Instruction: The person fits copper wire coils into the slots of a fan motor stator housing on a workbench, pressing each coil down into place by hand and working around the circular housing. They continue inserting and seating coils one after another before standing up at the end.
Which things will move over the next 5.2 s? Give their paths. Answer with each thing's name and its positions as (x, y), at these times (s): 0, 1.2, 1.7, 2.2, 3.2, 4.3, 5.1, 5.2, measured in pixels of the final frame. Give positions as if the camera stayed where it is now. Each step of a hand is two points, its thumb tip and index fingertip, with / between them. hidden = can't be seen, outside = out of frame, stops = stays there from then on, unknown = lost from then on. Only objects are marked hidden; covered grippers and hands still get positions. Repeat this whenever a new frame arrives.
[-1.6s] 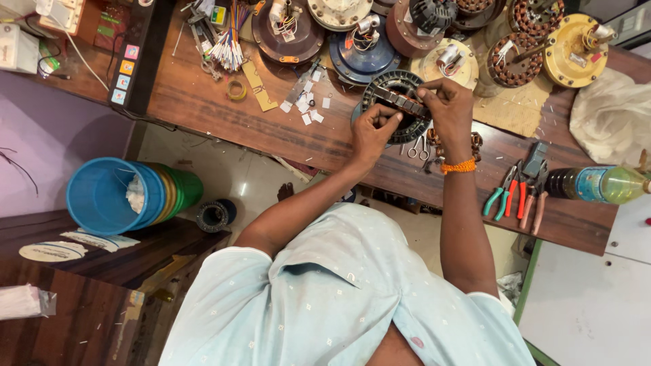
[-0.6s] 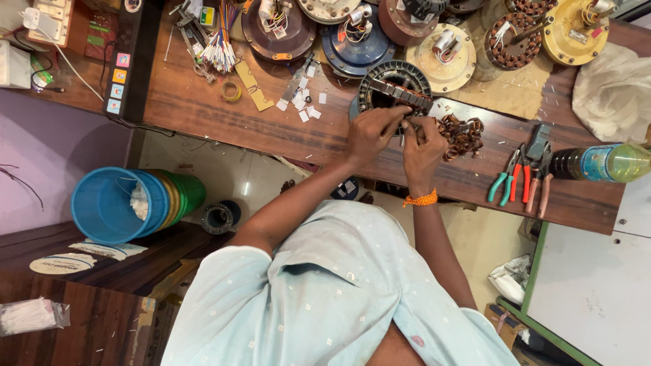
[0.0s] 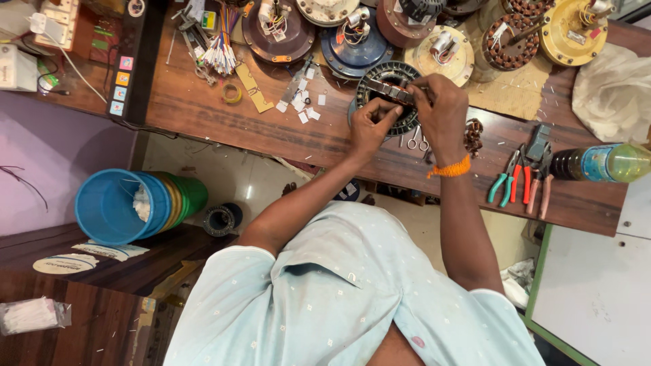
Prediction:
fan motor stator with copper coils: (391, 91) (395, 94) (390, 94) (387, 95) (378, 92) (392, 100) (372, 95) (368, 96)
left hand: (399, 109)/(398, 110) (395, 108)/(391, 107) (381, 122)/(393, 98) (372, 119)/(385, 94) (355, 127)/(371, 99) (371, 125)/(382, 105) (365, 129)/(372, 101) (362, 128)/(368, 101)
right hand: (411, 88)/(418, 86) (403, 120)/(403, 117) (393, 123)/(396, 118) (388, 124)/(390, 119) (380, 133)/(380, 124) (402, 147)/(397, 127) (384, 141)/(375, 122) (381, 142)/(374, 122)

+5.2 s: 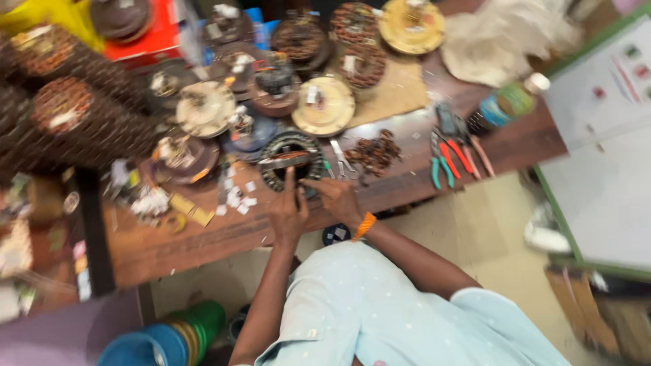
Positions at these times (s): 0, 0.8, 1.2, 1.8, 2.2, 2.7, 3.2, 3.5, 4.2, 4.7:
fan motor stator with copper coils: (287, 162) (296, 161) (300, 158) (300, 154) (302, 149) (303, 147) (305, 151) stops
left hand: (299, 188)/(288, 166) (297, 179)/(298, 167) (305, 186)/(315, 171) (317, 182)/(319, 172) (314, 172)/(311, 169) (312, 162)/(314, 162) (307, 160)/(308, 161) (307, 159)/(308, 163) (307, 160)/(299, 144) (307, 164)/(302, 141)
right hand: (323, 189)/(305, 178) (327, 189)/(310, 179) (331, 186)/(319, 177) (341, 186)/(338, 176) (330, 158)/(330, 154) (305, 125)/(307, 122) (331, 129)/(335, 127) (327, 162)/(328, 158) (330, 127)/(332, 125) (328, 168)/(325, 164)

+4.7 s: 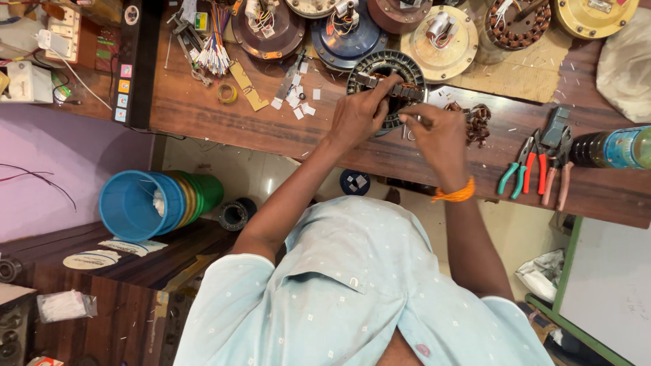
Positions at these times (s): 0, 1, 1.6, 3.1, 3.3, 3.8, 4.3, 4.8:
left hand: (385, 100)/(397, 73) (397, 92)/(394, 95) (395, 92)/(395, 96) (388, 104)/(387, 101) (389, 96)/(390, 96) (398, 90)/(393, 95) (395, 90)/(390, 94) (402, 99)/(402, 92)
right hand: (406, 116)/(404, 110) (409, 61)/(409, 58) (418, 62)/(423, 61) (408, 84)/(413, 79) (409, 64)/(412, 60) (425, 99)/(430, 97) (417, 99)/(421, 96) (405, 112)/(407, 110)

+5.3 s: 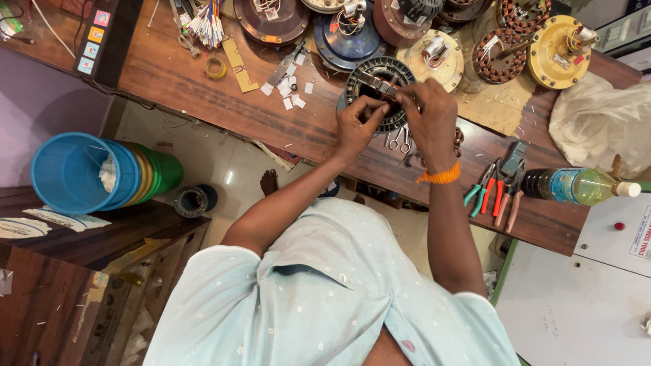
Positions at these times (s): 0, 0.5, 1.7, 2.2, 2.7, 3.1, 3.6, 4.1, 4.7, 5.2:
fan motor stator with copper coils: (380, 86) (385, 87) (388, 87) (391, 89) (391, 89) (392, 85) (392, 89) (392, 90) (393, 86) (394, 91)
left hand: (386, 109)/(385, 107) (381, 98)/(378, 100) (388, 98)/(384, 97) (392, 104)/(390, 97) (392, 106)/(390, 103) (392, 97)/(388, 100) (390, 100)/(384, 103) (392, 119)/(393, 112) (394, 99)/(390, 104) (392, 102)/(388, 105)
right hand: (400, 97)/(403, 92) (404, 78)/(407, 74) (409, 103)/(416, 103) (395, 113)/(399, 115) (411, 120)/(415, 115) (411, 71)/(415, 68) (407, 109)/(413, 110) (394, 134)/(397, 131) (413, 73)/(415, 72) (414, 108)/(419, 108)

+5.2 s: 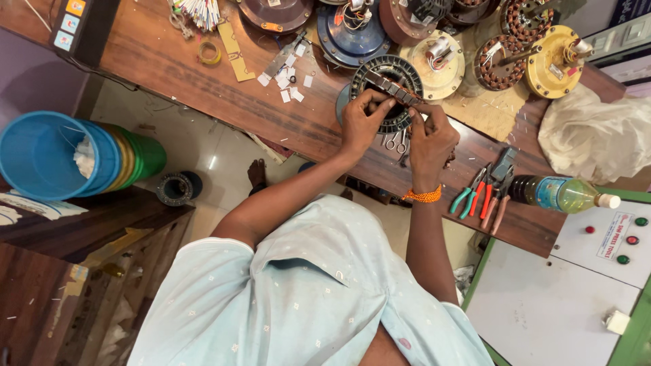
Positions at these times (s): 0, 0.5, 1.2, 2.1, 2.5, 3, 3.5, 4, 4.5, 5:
fan motor stator with copper coils: (394, 90) (393, 88) (392, 88) (389, 86) (388, 87) (385, 86) (383, 81) (394, 88) stops
right hand: (414, 109)/(418, 109) (405, 110)/(411, 110) (408, 120)/(414, 119) (411, 110)/(415, 108) (391, 118)/(395, 116) (397, 137)/(402, 134) (407, 72)/(411, 72) (415, 106)/(421, 107) (391, 123)/(396, 124) (407, 126)/(411, 122)

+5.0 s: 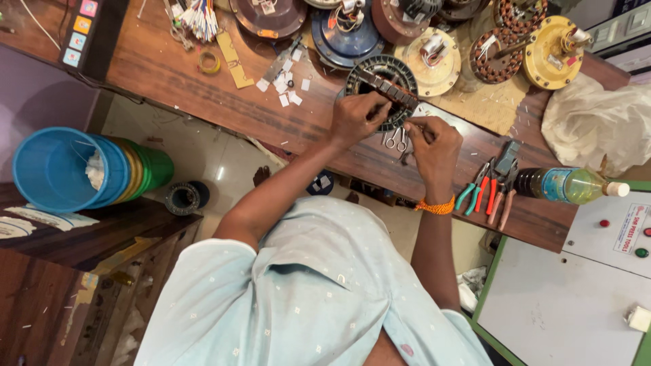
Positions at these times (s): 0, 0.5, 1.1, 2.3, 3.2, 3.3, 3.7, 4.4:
right hand: (406, 124)/(410, 119) (408, 75)/(410, 72) (392, 114)/(396, 116) (414, 96)/(419, 97) (407, 125)/(411, 121) (404, 107)/(410, 102) (412, 77)/(416, 78) (404, 112)/(406, 112)

